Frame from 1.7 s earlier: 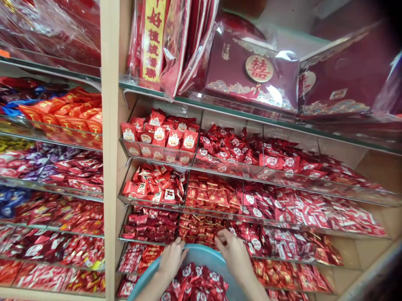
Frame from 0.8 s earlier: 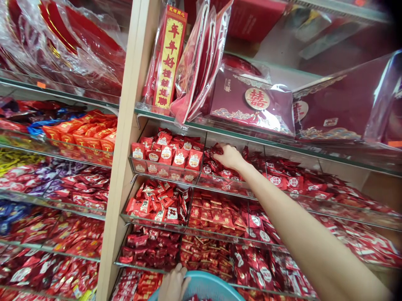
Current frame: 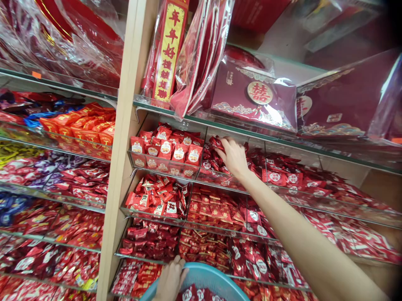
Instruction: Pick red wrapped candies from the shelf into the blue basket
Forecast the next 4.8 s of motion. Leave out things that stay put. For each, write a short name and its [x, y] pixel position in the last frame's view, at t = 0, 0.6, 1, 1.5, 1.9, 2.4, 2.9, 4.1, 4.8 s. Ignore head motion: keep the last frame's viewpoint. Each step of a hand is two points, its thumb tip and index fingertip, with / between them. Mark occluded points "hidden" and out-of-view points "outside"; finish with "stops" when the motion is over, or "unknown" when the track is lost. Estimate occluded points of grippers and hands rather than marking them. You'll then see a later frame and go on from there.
blue plastic basket: [196, 287] outside outside outside outside outside outside outside outside
handful of red wrapped candies: [218, 146] [218, 269] outside outside hidden hidden hidden hidden hidden
left hand: [184, 268]/[185, 262] [187, 268]/[186, 266] stops
right hand: [218, 149]/[218, 140] [221, 268]/[214, 261] outside outside outside outside outside outside outside

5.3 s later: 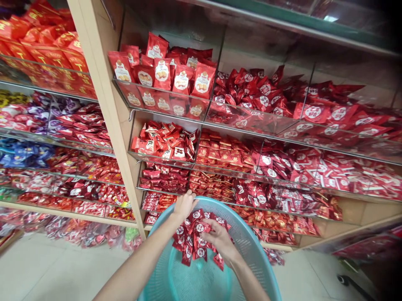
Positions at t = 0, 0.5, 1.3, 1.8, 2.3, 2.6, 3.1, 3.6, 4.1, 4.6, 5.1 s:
blue plastic basket: [208, 259] [208, 259] [209, 260] [210, 260] [210, 259] [210, 260] [211, 260] [208, 246] [205, 221] [205, 218] [205, 217]
right hand: [201, 233]/[202, 221] [202, 233]/[202, 226] [203, 275]/[200, 250] [200, 279]/[193, 261] unknown

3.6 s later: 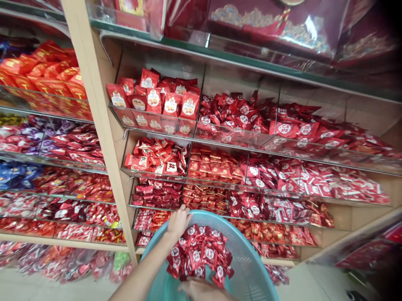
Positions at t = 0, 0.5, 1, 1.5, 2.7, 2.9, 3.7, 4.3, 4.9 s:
blue plastic basket: [205, 266] [201, 238] [200, 234] [200, 233] [200, 242] [204, 258] [206, 271] stops
handful of red wrapped candies: hidden hidden [208, 114] [213, 114] [236, 100] [229, 155] [200, 246] [207, 239] [209, 222]
right hand: outside/[176, 296] [227, 124]/[225, 126] [195, 124]/[211, 110] [208, 121]/[213, 112] [236, 90]/[235, 91] [231, 148]/[226, 140] [196, 244]/[199, 236] [206, 235]/[210, 229] [205, 218]/[210, 216]

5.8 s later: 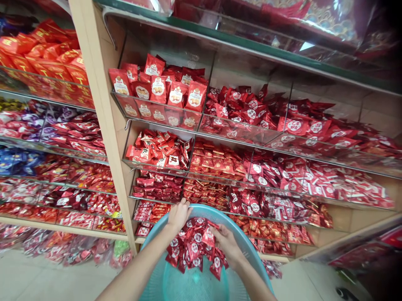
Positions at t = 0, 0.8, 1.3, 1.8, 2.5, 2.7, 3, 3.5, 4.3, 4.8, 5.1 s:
blue plastic basket: [203, 263] [203, 261] [201, 250] [199, 233] [197, 227] [197, 226] [197, 222] [197, 223] [202, 250] stops
handful of red wrapped candies: [209, 235] [203, 243] hidden hidden hidden hidden hidden hidden hidden hidden hidden
handful of red wrapped candies: hidden hidden hidden hidden hidden hidden [242, 111] [246, 105] [230, 194] [210, 228] [210, 227]
right hand: [210, 226]/[214, 230] [202, 232]/[207, 238] [205, 229]/[211, 239] [248, 116]/[252, 125] [222, 122]/[240, 101] [232, 116]/[241, 108] [232, 117]/[242, 107] [240, 106]/[249, 100] [222, 199]/[220, 191] [209, 224]/[209, 221] [208, 219]/[209, 218]

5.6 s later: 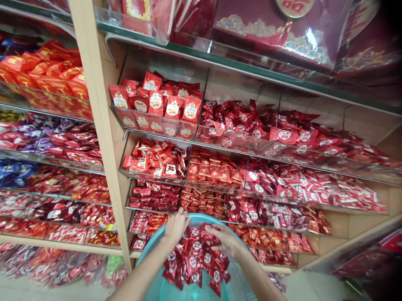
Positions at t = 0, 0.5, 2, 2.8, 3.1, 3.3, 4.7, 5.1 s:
blue plastic basket: [200, 267] [200, 269] [201, 269] [200, 271] [200, 271] [201, 269] [197, 231] [196, 231]
handful of red wrapped candies: [210, 237] [213, 237] [221, 266] [232, 267] [222, 250] [215, 246] hidden hidden
right hand: [206, 226]/[208, 227] [209, 225]/[215, 230] [218, 254]/[220, 255] [234, 252]/[231, 255] [225, 241]/[222, 233] [212, 226]/[210, 219] [229, 118]/[233, 99] [212, 132]/[221, 109]

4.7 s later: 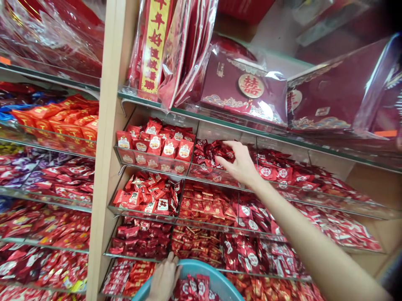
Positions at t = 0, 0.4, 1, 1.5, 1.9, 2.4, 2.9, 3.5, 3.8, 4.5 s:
blue plastic basket: [190, 286] [189, 287] [187, 276] [187, 270] [189, 284] outside outside outside outside outside
handful of red wrapped candies: hidden hidden [221, 157] [220, 156] [225, 155] [234, 201] [230, 258] outside outside outside
right hand: [219, 158]/[221, 143] [205, 169]/[212, 147] [216, 161]/[217, 151] [216, 161]/[217, 152] [219, 155]/[222, 147] [233, 200]/[232, 189] unknown

